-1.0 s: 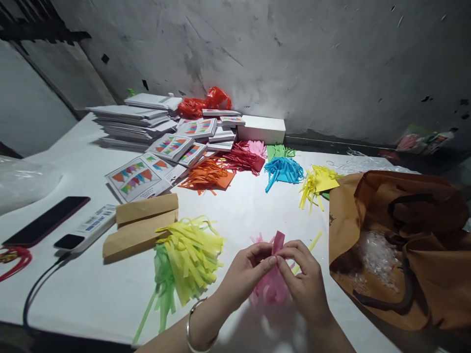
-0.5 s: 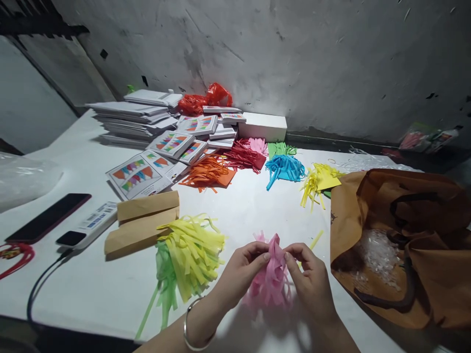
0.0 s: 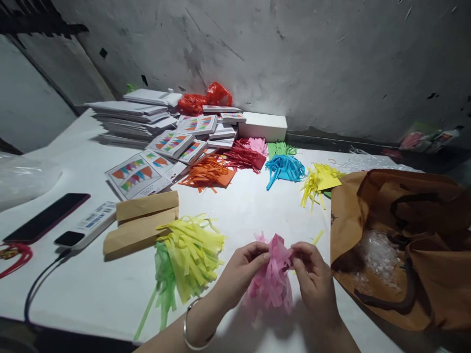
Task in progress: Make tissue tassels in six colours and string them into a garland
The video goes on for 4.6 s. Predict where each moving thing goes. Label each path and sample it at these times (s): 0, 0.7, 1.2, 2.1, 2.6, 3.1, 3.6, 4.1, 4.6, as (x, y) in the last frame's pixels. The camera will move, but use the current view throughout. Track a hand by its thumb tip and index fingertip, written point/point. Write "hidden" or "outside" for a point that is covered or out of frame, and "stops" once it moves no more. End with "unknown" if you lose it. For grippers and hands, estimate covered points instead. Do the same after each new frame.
small folded pink fringed tissue: hidden hidden hidden (241, 205) (306, 157) (304, 179) stops
pink fringed tissue sheet: (274, 272) (275, 271) (268, 297) (306, 272) (313, 272) (322, 272) (308, 248) (296, 258) (289, 241)
left hand: (274, 254)/(277, 251) (272, 254)/(275, 254) (277, 265)/(281, 245) (235, 181)/(230, 182) (316, 142)/(312, 139) (316, 269)/(326, 257) (288, 264)/(293, 256) (270, 260)/(269, 262) (249, 227)/(258, 232)
right hand: (295, 257)/(290, 251) (291, 255)/(286, 257) (285, 261)/(292, 270) (324, 273)/(331, 281) unknown

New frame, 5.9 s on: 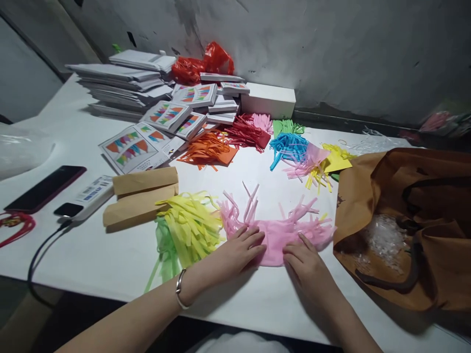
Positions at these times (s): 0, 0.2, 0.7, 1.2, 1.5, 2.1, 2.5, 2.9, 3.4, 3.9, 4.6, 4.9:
pink fringed tissue tassel: (275, 242) (275, 244) (270, 246) (261, 241) (267, 242) (267, 240) (266, 248) (269, 241) (271, 239) (265, 239) (270, 253) (269, 251)
left hand: (257, 262)/(269, 250) (254, 266)/(266, 251) (255, 262)/(262, 264) (240, 230)/(235, 237) (250, 240)/(252, 234) (261, 245)/(262, 245) (255, 251)/(256, 252) (255, 233)/(248, 241) (257, 230)/(248, 240) (255, 231)/(254, 231) (256, 252)/(254, 256) (256, 244)/(252, 249)
right hand: (290, 258)/(280, 262) (292, 260)/(284, 261) (284, 270)/(275, 267) (283, 238)/(283, 246) (283, 240)/(284, 247) (273, 246)/(269, 244) (278, 257)/(269, 257) (286, 243)/(285, 249) (288, 240)/(292, 247) (278, 246)/(272, 253) (287, 262)/(277, 258) (285, 250)/(284, 256)

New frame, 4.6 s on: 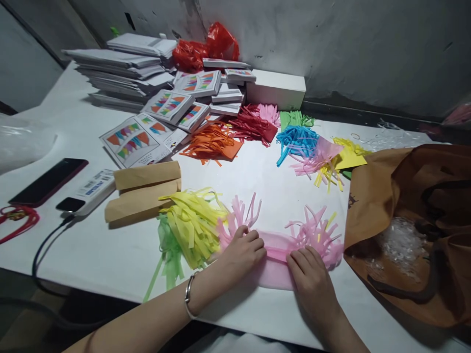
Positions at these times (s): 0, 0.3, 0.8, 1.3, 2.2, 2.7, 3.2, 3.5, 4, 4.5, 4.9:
pink fringed tissue tassel: (276, 254) (275, 252) (271, 250) (273, 251) (277, 249) (332, 225) (433, 331) outside outside outside (361, 348)
left hand: (262, 252)/(260, 256) (262, 244)/(258, 249) (262, 242)/(263, 245) (267, 248)/(265, 252) (272, 243)/(267, 249) (275, 264)/(281, 247) (313, 280)/(318, 281) outside outside (394, 316)/(388, 322) (365, 247)/(368, 255)
right hand: (295, 265)/(284, 260) (292, 251)/(291, 258) (282, 253)/(279, 262) (286, 253)/(280, 259) (286, 251)/(280, 257) (348, 227)/(345, 227) outside outside outside (393, 344)/(370, 351) (389, 343)/(361, 341)

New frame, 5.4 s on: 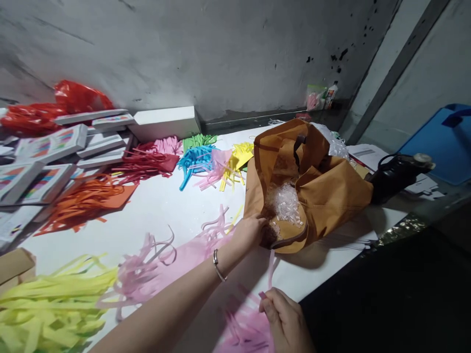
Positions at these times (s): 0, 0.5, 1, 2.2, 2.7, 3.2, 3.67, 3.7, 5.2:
pink fringed tissue tassel: (250, 327) (246, 330) (245, 333) outside outside (165, 347) outside outside (42, 308)
pink fringed tissue sheet: (183, 264) (183, 264) (183, 264) (183, 264) (183, 264) (183, 264) (183, 264) (183, 264) (164, 290)
left hand: (265, 226)/(267, 231) (269, 228)/(268, 234) (272, 233)/(273, 234) (145, 341)/(145, 338) (143, 341)/(149, 339) outside/(145, 351) outside outside (147, 309)/(158, 310)
right hand: (266, 300)/(261, 316) (260, 303)/(255, 319) (259, 306)/(254, 323) (159, 342)/outside (151, 340)/outside outside outside outside (177, 288)/(178, 296)

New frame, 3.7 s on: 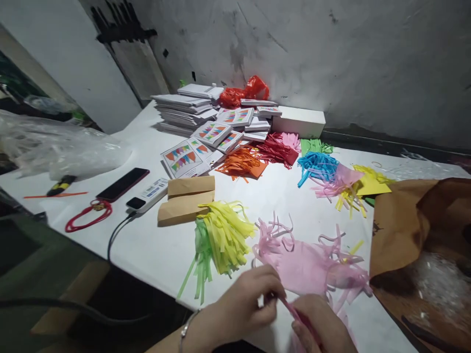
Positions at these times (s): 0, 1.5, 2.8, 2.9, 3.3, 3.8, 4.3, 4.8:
pink fringed tissue tassel: (294, 314) (232, 219) stops
pink fringed tissue sheet: (306, 267) (295, 267) (290, 271) (290, 269) (289, 267) (287, 271) (291, 274) (285, 273)
left hand: (268, 297)/(286, 303) (278, 271)/(283, 278) (273, 268)/(277, 275) (272, 264)/(273, 271) (274, 257)/(270, 265) (281, 269)/(279, 276) (275, 268)/(275, 276) (275, 268)/(277, 273)
right hand: (300, 318)/(293, 313) (312, 278)/(306, 283) (307, 285)/(296, 283) (308, 278)/(302, 285) (305, 266)/(300, 267) (293, 276)/(288, 279) (310, 277)/(306, 283) (302, 274)/(294, 280)

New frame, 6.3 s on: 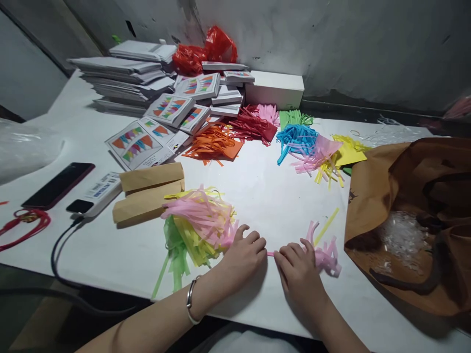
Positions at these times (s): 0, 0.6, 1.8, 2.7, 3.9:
pink fringed tissue sheet: (270, 254) (273, 248) (381, 332) (392, 341) (315, 323)
left hand: (262, 253)/(261, 259) (266, 249)/(265, 257) (396, 293)/(384, 303) (406, 277)/(383, 275) (314, 279)/(312, 293)
right hand: (282, 258)/(273, 259) (277, 253)/(273, 257) (385, 307)/(369, 318) (410, 320)/(388, 308) (322, 292)/(315, 308)

